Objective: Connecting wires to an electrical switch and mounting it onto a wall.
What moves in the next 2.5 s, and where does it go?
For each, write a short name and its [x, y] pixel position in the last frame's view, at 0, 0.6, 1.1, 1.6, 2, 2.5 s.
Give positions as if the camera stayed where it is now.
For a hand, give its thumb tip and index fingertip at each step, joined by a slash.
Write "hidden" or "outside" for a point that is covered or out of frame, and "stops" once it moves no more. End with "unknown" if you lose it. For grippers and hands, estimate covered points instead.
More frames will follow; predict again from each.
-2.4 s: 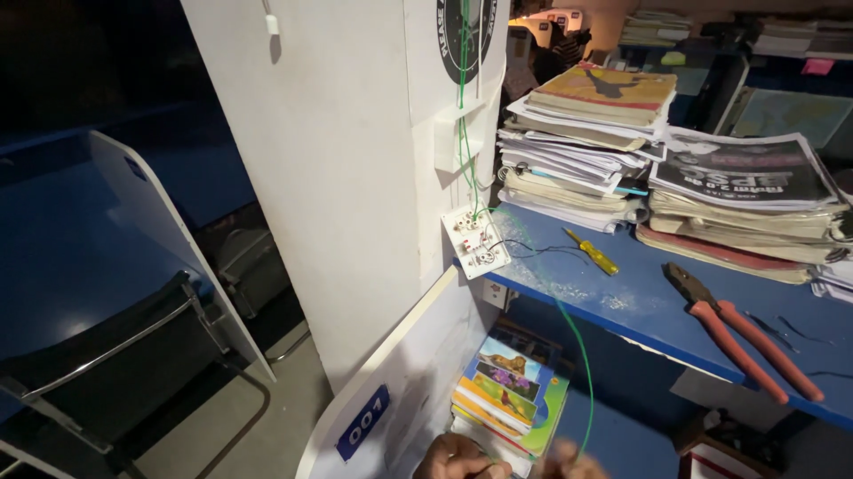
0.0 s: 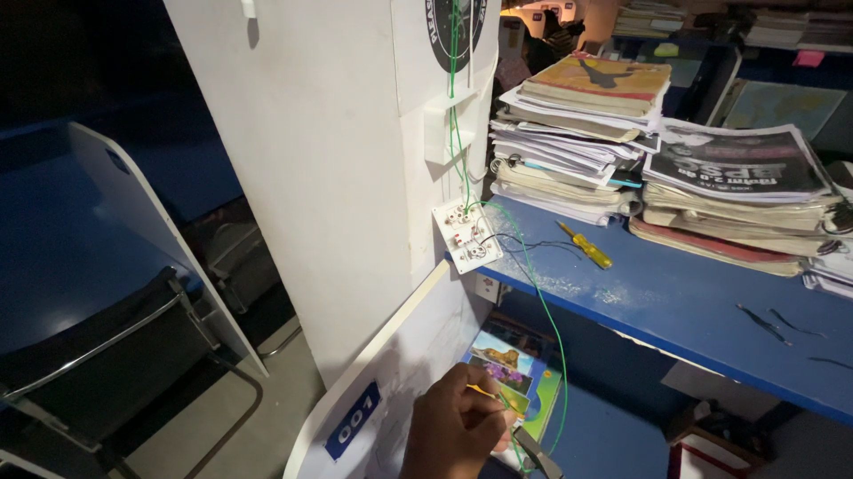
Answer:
red-handled pliers: hidden hidden hidden [532, 445] [680, 386] [725, 331]

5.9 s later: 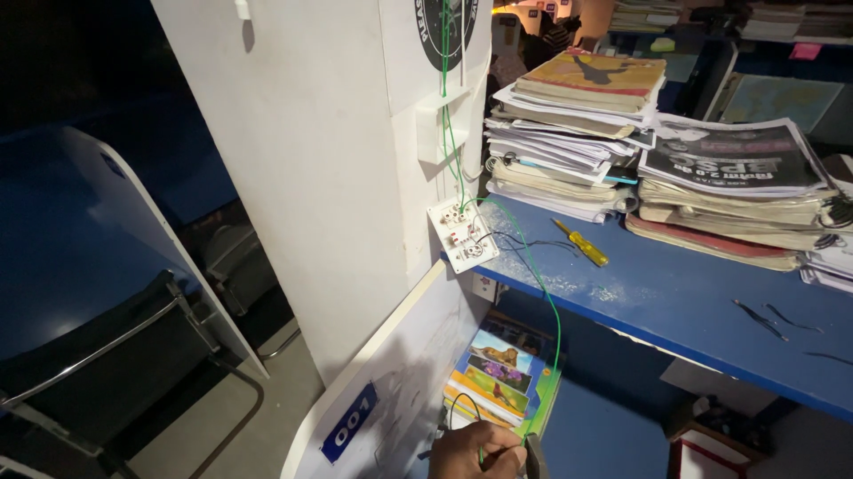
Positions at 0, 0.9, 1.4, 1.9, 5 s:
red-handled pliers: hidden hidden hidden [539, 450] [714, 298]
left hand: [516, 455]/[513, 451] [515, 450]/[517, 433] stops

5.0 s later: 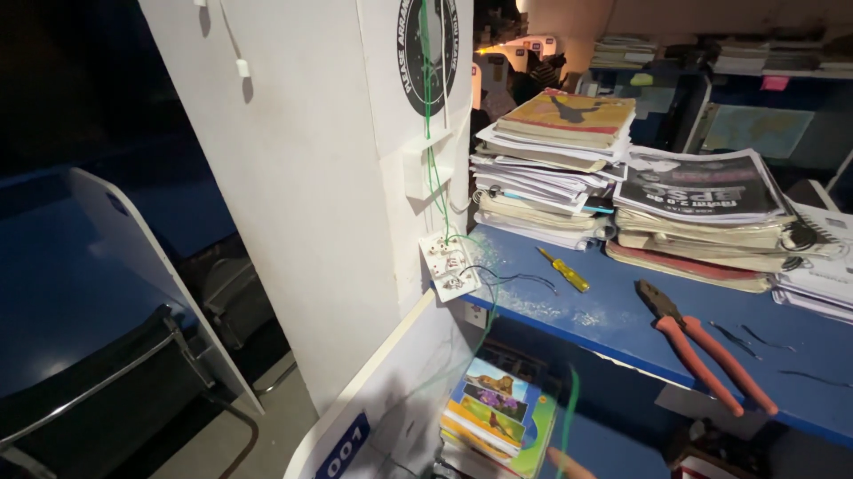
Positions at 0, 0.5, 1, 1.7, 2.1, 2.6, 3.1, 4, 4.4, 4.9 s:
long green wire: hidden hidden [514, 341] [498, 289] [521, 245] [531, 256] [533, 267] [495, 265] [501, 269] [506, 277]

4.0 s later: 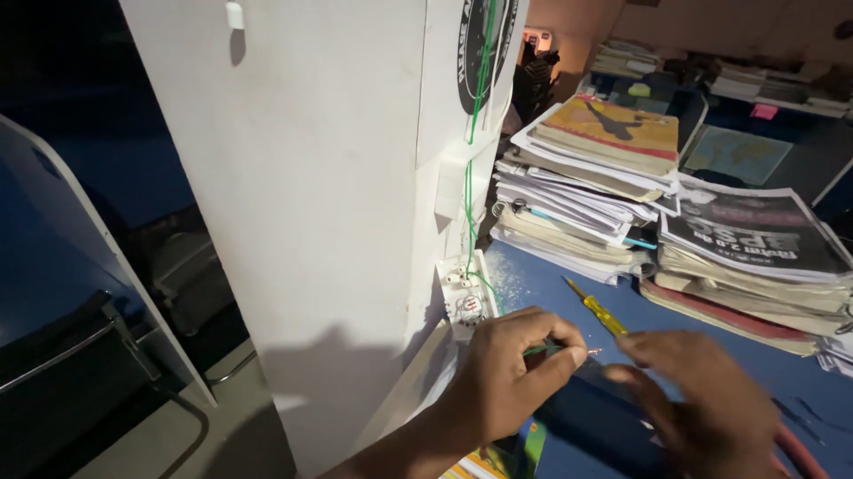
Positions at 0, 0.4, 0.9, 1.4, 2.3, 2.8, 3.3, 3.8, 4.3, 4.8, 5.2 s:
left hand: [578, 354]/[575, 351] [577, 360]/[575, 357] [574, 360]/[571, 353] [570, 357]/[568, 352] [576, 363]/[577, 357] [569, 352]/[570, 346] [575, 364]/[571, 355] [565, 349]/[561, 342] [523, 308]/[521, 297] [464, 310]/[432, 277] [458, 293]/[433, 276]
right hand: [612, 372]/[628, 345] [610, 355]/[605, 339] [604, 373]/[602, 348] [603, 380]/[601, 348] [607, 384]/[604, 354] [595, 378]/[608, 353] [611, 387]/[597, 356] [595, 348]/[580, 328] [560, 320]/[550, 308] [589, 296]/[570, 294] [597, 295]/[576, 287]

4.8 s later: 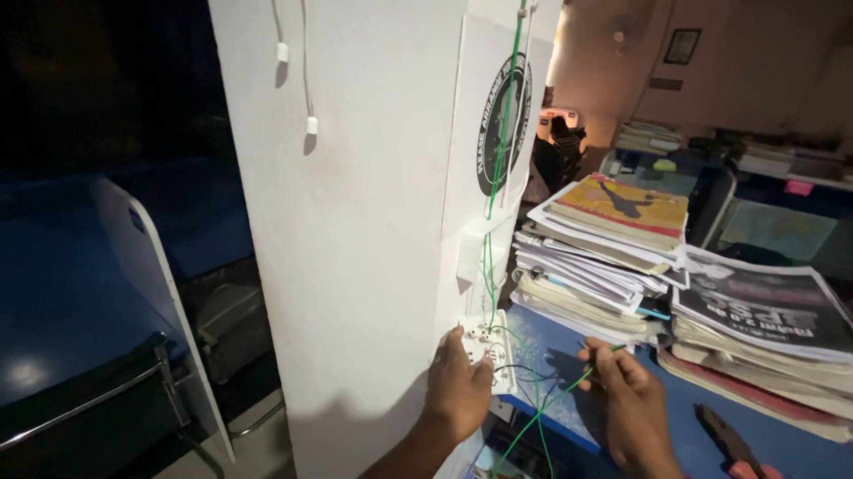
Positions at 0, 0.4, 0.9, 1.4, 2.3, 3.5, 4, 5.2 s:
white switch plate: [490, 351] [499, 362] [519, 366] [526, 353] [507, 320] [496, 318] [480, 313] [521, 315]
long green wire: [546, 404] [552, 412] [557, 405] [578, 366] [569, 330] [529, 313] [523, 314] [533, 316]
short black wire: [525, 371] [525, 371] [525, 371] [586, 321] [529, 311] [507, 320] [505, 316] [535, 316]
left hand: [485, 360]/[456, 328] [479, 342]/[457, 327] [480, 348]/[482, 339] [491, 348]/[492, 322] [486, 325]/[509, 292] [520, 336]/[517, 335] [514, 335]/[516, 330] [524, 334]/[528, 332]
right hand: [605, 353]/[587, 351] [612, 352]/[593, 343] [627, 350]/[609, 340] [642, 300]/[640, 285] [549, 362]/[553, 355] [539, 347]/[547, 338] [534, 341]/[540, 331] [542, 345]/[544, 334]

